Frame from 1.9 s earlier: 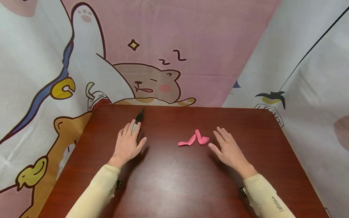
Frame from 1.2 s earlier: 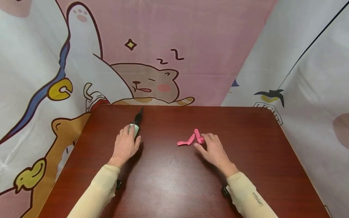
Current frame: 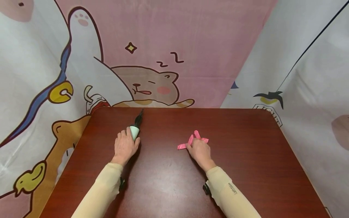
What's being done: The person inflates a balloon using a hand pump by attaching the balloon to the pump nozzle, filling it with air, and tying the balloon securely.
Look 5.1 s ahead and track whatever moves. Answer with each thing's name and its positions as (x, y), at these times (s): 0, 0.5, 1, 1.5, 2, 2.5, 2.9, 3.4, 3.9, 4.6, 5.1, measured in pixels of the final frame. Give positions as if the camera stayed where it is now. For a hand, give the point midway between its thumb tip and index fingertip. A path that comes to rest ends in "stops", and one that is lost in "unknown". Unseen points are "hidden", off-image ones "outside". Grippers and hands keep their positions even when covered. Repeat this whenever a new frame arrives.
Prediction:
mint green hand pump with black nozzle: (133, 133) (134, 133) (144, 132) (158, 134) (167, 139) (175, 144) (181, 147) (186, 149) (184, 148) stops
pink balloon: (189, 142) (188, 142) (192, 137) (192, 133) (197, 129) (201, 120) (203, 116) (205, 115) (202, 115) (197, 116) (198, 116)
left hand: (137, 133) (136, 133) (146, 131) (161, 133) (171, 138) (180, 142) (186, 146) (191, 149) (188, 147) stops
right hand: (194, 147) (195, 146) (198, 142) (197, 137) (199, 133) (205, 123) (209, 116) (213, 111) (210, 113) (203, 116) (202, 118)

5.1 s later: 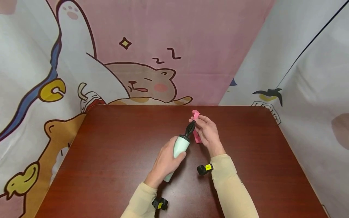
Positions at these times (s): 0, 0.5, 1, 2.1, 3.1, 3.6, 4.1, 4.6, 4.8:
left hand: (186, 145) (186, 146) (185, 147) (183, 147) (183, 147) (184, 147) (184, 148) (185, 151) (184, 156)

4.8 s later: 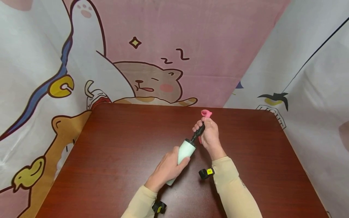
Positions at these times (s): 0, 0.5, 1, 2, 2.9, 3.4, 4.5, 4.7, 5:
mint green hand pump with black nozzle: (185, 151) (183, 148) (179, 147) (184, 143) (178, 143) (183, 141) (187, 141) stops
pink balloon: (206, 113) (232, 101) (234, 111) (226, 103) (228, 99) (221, 106) (226, 106) (230, 105) (244, 102)
left hand: (189, 157) (184, 154) (178, 154) (183, 150) (178, 151) (183, 149) (187, 148) (188, 148) (185, 150)
right hand: (209, 118) (225, 110) (231, 109) (217, 112) (220, 109) (214, 115) (219, 116) (223, 114) (235, 111)

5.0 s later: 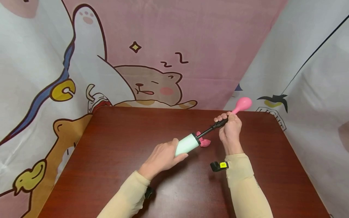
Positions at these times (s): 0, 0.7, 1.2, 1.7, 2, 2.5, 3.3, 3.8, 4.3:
pink balloon: (243, 104) (230, 109) (250, 101) (233, 106) (237, 105) (246, 102) (255, 103) (242, 106) (255, 107)
right hand: (234, 112) (221, 117) (240, 111) (224, 116) (229, 114) (236, 110) (242, 112) (232, 115) (242, 115)

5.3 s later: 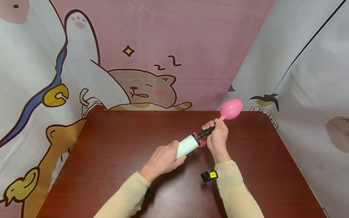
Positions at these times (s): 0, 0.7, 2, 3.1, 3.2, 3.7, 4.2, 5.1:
mint green hand pump with black nozzle: (187, 145) (180, 148) (186, 144) (186, 146) (187, 146) (181, 147) (186, 145) (184, 148)
pink balloon: (231, 110) (239, 106) (227, 109) (231, 108) (232, 111) (252, 104) (231, 110) (238, 108)
left hand: (184, 153) (176, 155) (183, 153) (183, 154) (183, 155) (177, 155) (183, 153) (180, 156)
right hand: (221, 119) (228, 115) (219, 120) (220, 121) (221, 121) (238, 114) (220, 121) (226, 120)

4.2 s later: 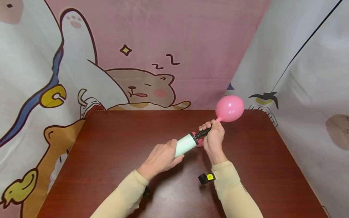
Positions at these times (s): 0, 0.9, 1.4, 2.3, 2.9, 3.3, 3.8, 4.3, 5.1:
mint green hand pump with black nozzle: (185, 144) (183, 148) (183, 145) (184, 146) (180, 149) (185, 146) (178, 152) (183, 148) (178, 151)
pink balloon: (230, 109) (237, 107) (235, 105) (227, 109) (243, 106) (227, 109) (251, 104) (231, 106) (247, 105)
left hand: (182, 153) (179, 156) (180, 155) (182, 155) (177, 157) (182, 155) (174, 160) (179, 156) (175, 159)
right hand: (219, 120) (225, 119) (223, 117) (215, 122) (230, 116) (216, 121) (235, 115) (220, 120) (233, 116)

